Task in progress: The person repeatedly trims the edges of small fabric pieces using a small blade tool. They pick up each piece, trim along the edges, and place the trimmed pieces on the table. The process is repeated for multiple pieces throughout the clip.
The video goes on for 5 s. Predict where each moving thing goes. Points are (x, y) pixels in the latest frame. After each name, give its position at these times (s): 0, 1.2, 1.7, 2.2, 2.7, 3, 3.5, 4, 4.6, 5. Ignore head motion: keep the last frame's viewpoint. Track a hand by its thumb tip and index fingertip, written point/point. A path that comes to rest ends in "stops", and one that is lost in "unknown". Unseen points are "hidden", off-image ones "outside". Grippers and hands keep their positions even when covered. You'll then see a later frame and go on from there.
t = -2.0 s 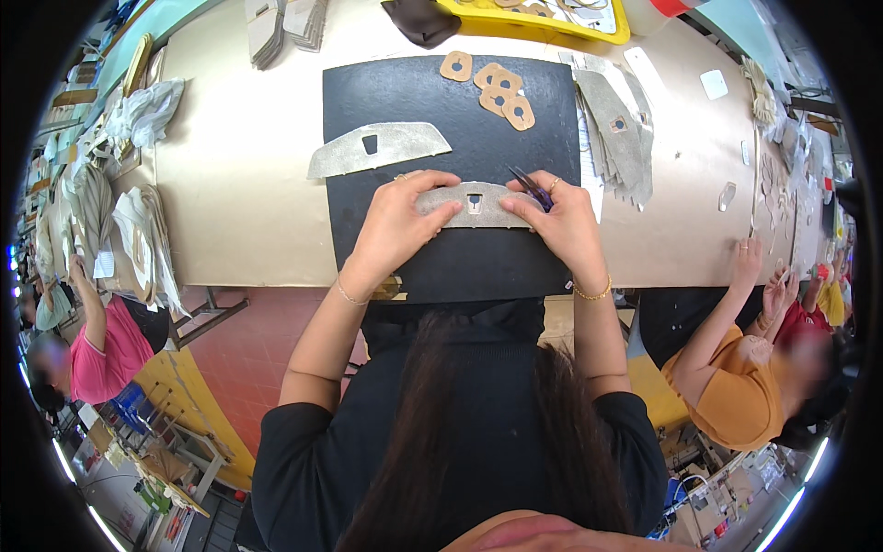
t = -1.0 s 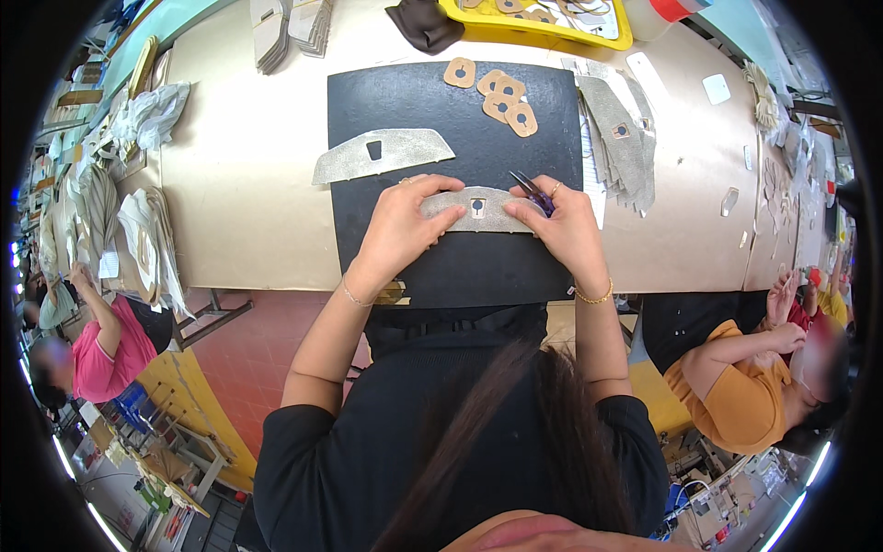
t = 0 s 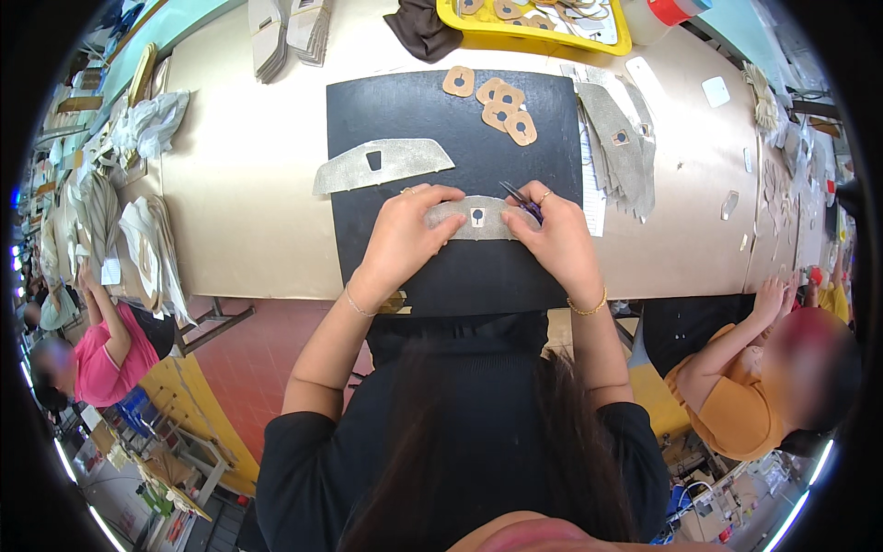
grey curved fabric piece with cutout: (477, 218) (503, 201) (621, 137) stops
grey curved fabric piece with cutout: (379, 160) (379, 160) (384, 147) (431, 178) (454, 189) (456, 192) (461, 193) (460, 190) (468, 189) (464, 203)
purple thread snips: (523, 203) (580, 208) (665, 179) (510, 217) (494, 224) (494, 227) (499, 222) (501, 220) (507, 216) (520, 211)
left hand: (461, 218)/(458, 195) (442, 209)/(449, 185) (390, 166)/(383, 154) (384, 155)/(409, 166) (409, 161)/(434, 167) (413, 162)/(441, 166) (423, 166)/(440, 166) (426, 164)/(441, 162) (427, 165)/(441, 167) (427, 163)/(432, 155)
right hand: (509, 214)/(518, 203) (548, 197)/(554, 190) (641, 164)/(646, 163) (471, 229)/(497, 198) (459, 245)/(495, 208) (461, 247)/(496, 215) (466, 232)/(500, 217) (463, 231)/(498, 212) (471, 223)/(507, 208) (500, 231)/(516, 192)

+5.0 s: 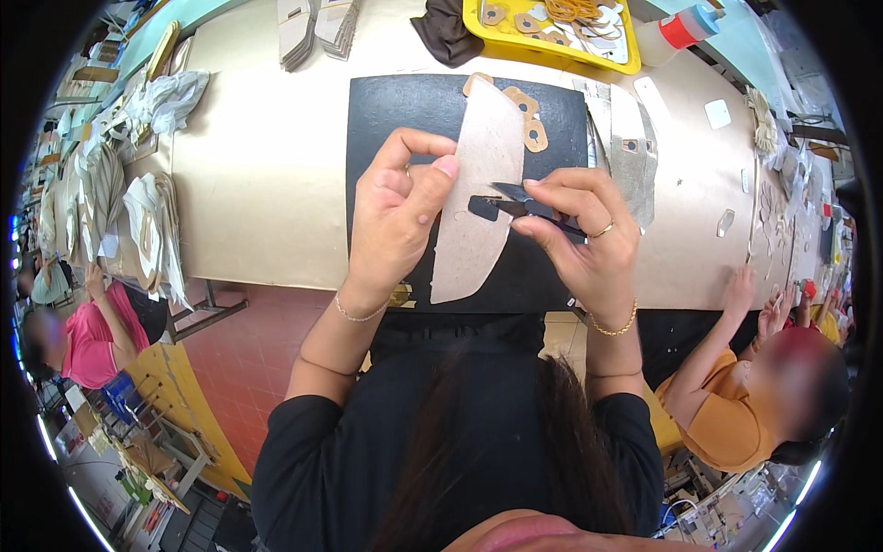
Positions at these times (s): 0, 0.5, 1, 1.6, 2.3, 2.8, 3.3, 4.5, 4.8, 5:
grey curved fabric piece with cutout: (481, 197) (487, 207) (490, 217) (488, 221) (491, 229) (491, 231) (494, 234) (477, 166) stops
purple thread snips: (534, 208) (526, 212) (533, 219) (528, 226) (525, 230) (522, 229) (525, 233) (545, 204) (545, 198) (545, 193)
left hand: (451, 156)/(455, 151) (464, 170)/(484, 161) (464, 187)/(487, 180) (462, 190)/(488, 181) (467, 196)/(493, 187) (469, 198)/(492, 191) (473, 205)/(493, 199) (469, 200)/(466, 122) (474, 197)/(474, 127) (475, 196)/(476, 125)
right hand: (514, 226)/(532, 190) (529, 230)/(530, 199) (531, 244)/(536, 201) (531, 242)/(537, 211) (531, 248)/(535, 223) (526, 249)/(532, 223) (529, 251)/(534, 222) (520, 209)/(548, 174) (523, 207)/(546, 171) (528, 199)/(547, 170)

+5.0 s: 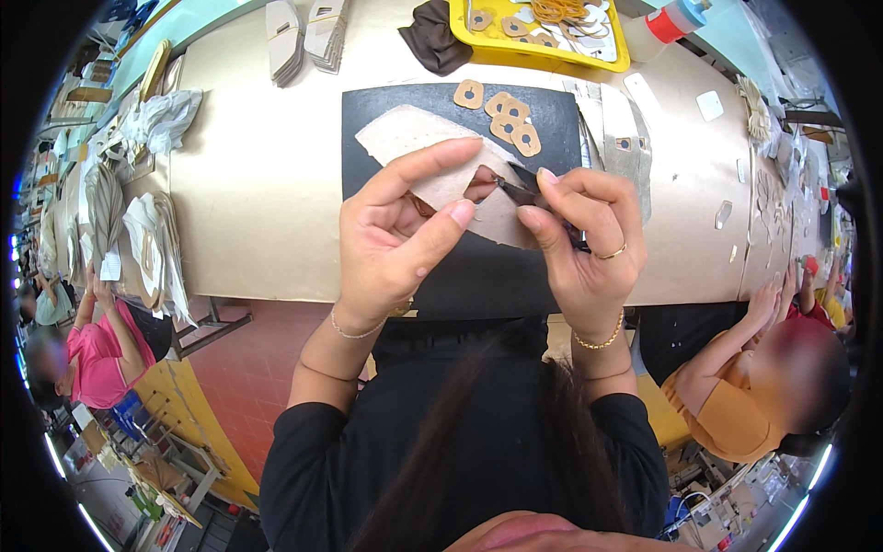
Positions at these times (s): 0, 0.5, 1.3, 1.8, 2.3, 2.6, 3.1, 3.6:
grey curved fabric piece with cutout: (470, 178) (472, 174) (466, 175) (465, 174) (465, 175) (466, 179) (414, 158) (416, 157)
purple thread snips: (538, 199) (531, 187) (522, 188) (518, 182) (514, 180) (510, 186) (577, 163) (554, 147)
left hand: (469, 206)/(466, 136) (474, 204)/(474, 131) (469, 208)/(464, 140) (471, 208)/(466, 142) (469, 206)/(466, 144) (464, 209)/(462, 144) (451, 252)/(481, 222) (397, 180)/(385, 162)
right hand: (521, 206)/(539, 177) (527, 201)/(538, 180) (519, 202)/(532, 180) (518, 196)/(528, 175) (515, 194)/(525, 172) (516, 202)/(522, 182) (546, 157)/(565, 133) (536, 143)/(551, 136)

